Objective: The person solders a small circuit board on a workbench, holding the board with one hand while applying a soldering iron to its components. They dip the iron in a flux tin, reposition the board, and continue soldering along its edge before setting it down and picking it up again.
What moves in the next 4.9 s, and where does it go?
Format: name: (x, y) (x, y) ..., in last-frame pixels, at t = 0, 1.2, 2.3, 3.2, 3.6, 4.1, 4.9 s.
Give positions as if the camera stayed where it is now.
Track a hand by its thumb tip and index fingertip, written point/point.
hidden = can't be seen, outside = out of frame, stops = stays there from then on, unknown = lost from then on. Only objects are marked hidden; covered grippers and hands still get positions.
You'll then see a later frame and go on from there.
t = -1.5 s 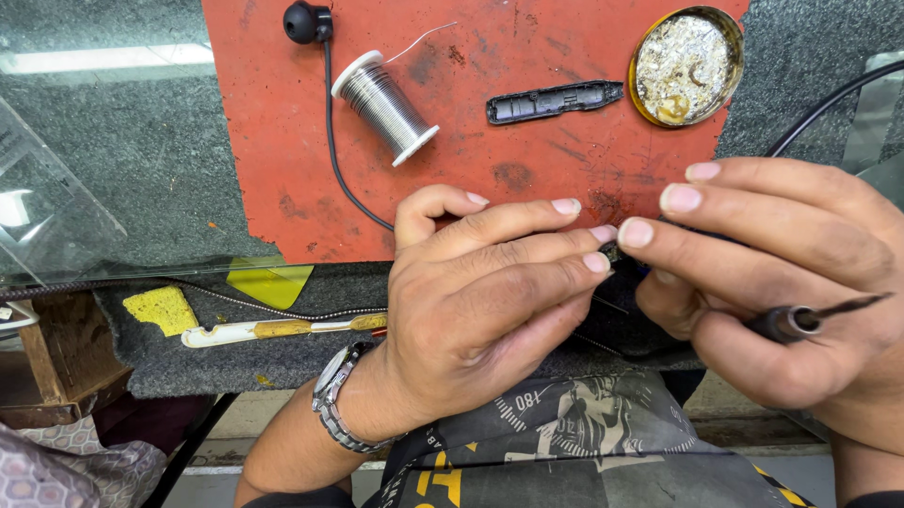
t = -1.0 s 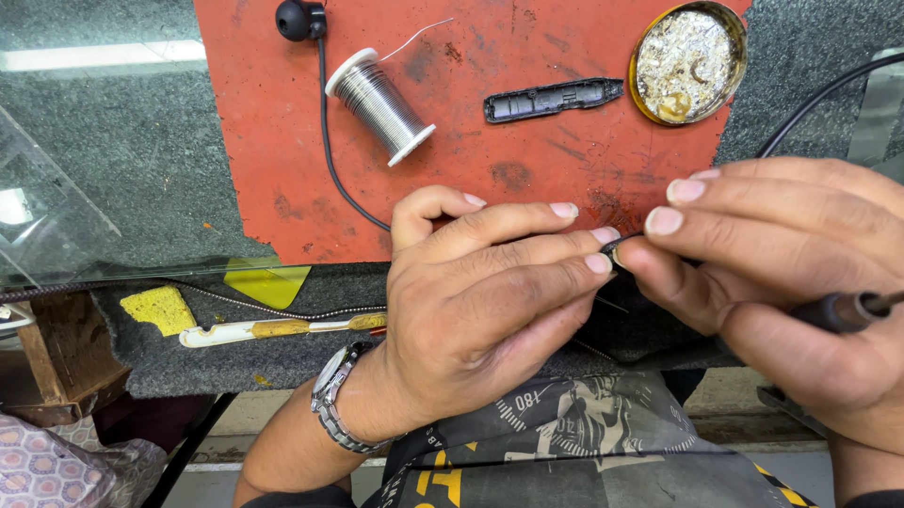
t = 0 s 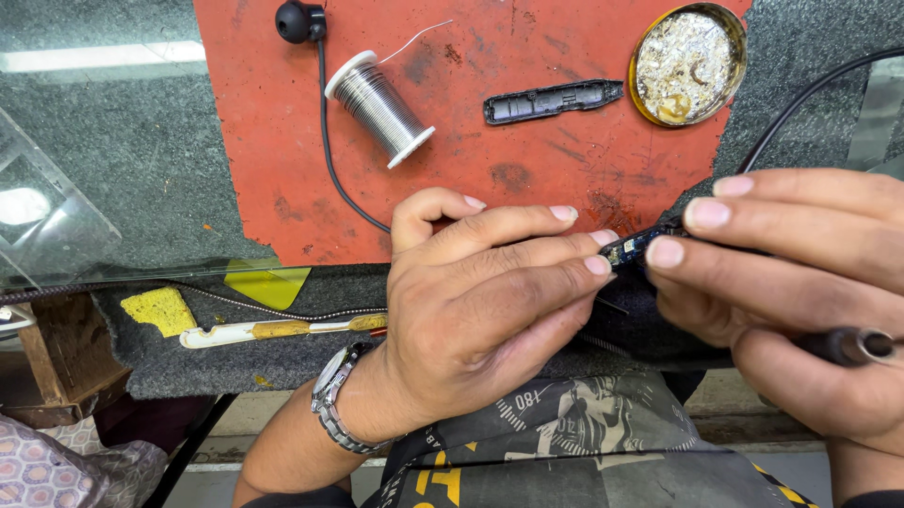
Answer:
black soldering iron: (839, 346) (759, 265) (789, 272) (795, 250) (786, 255) (785, 266) (894, 326)
small narrow circuit board in earphone housing: (633, 247) (621, 196) (639, 213) (633, 208) (628, 207) (629, 207) (646, 206)
left hand: (590, 291)/(598, 268) (587, 269)/(578, 238) (539, 273)/(540, 247) (522, 268)/(535, 243) (532, 262)/(541, 225) (539, 260)/(544, 223) (534, 276)/(539, 256)
right hand: (660, 275)/(739, 337) (631, 219)/(730, 216) (649, 220)/(745, 219) (674, 216)/(754, 214) (659, 222)/(750, 217) (650, 226)/(744, 226) (823, 132)/(836, 73)

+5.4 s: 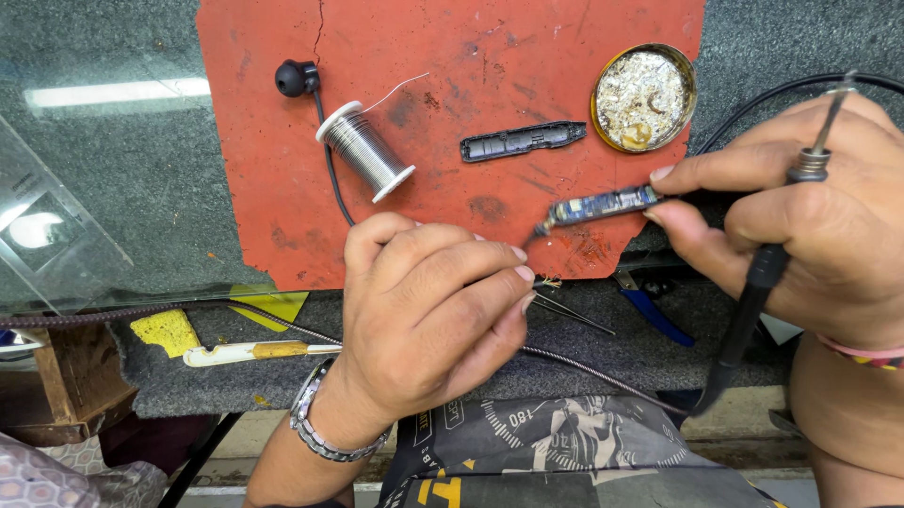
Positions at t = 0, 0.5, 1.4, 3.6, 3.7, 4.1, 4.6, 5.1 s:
black soldering iron: (767, 265) (747, 288) (770, 263) (867, 401) (874, 408) (880, 382) (883, 384) (851, 411)
small narrow circuit board in earphone housing: (603, 206) (597, 205) (618, 218) (708, 278) stops
left hand: (520, 299)/(521, 277) (522, 283)/(523, 260) (506, 267)/(516, 234) (510, 276)/(520, 243) stops
right hand: (655, 214)/(739, 226) (636, 224)/(713, 234) (668, 216)/(755, 235) (875, 291)/(886, 312) (885, 306)/(872, 294) (876, 320)/(888, 282) (883, 312)/outside (818, 332)/(869, 310)

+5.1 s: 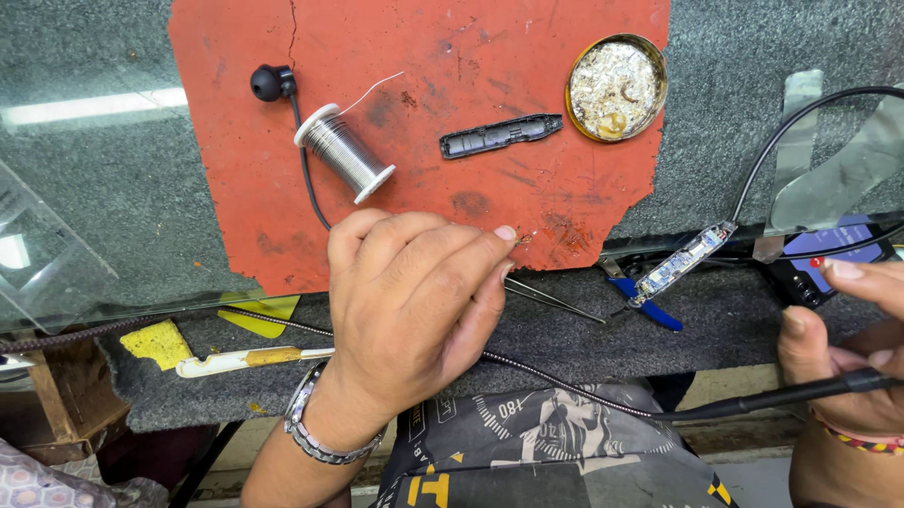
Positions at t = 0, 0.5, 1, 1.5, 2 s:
black soldering iron: (836, 385) (844, 371) (787, 337) (719, 300) (725, 299)
small narrow circuit board in earphone housing: (684, 260) (684, 260) (669, 265) (584, 198) (571, 193)
left hand: (498, 270)/(504, 233) (503, 271)/(506, 233) (503, 275)/(510, 235) (503, 271)/(507, 231) (549, 258)/(535, 202)
right hand: (802, 311)/(850, 286) (777, 283)/(854, 268) (715, 260)/(773, 310) (649, 215)/(698, 251) (637, 220)/(701, 259)

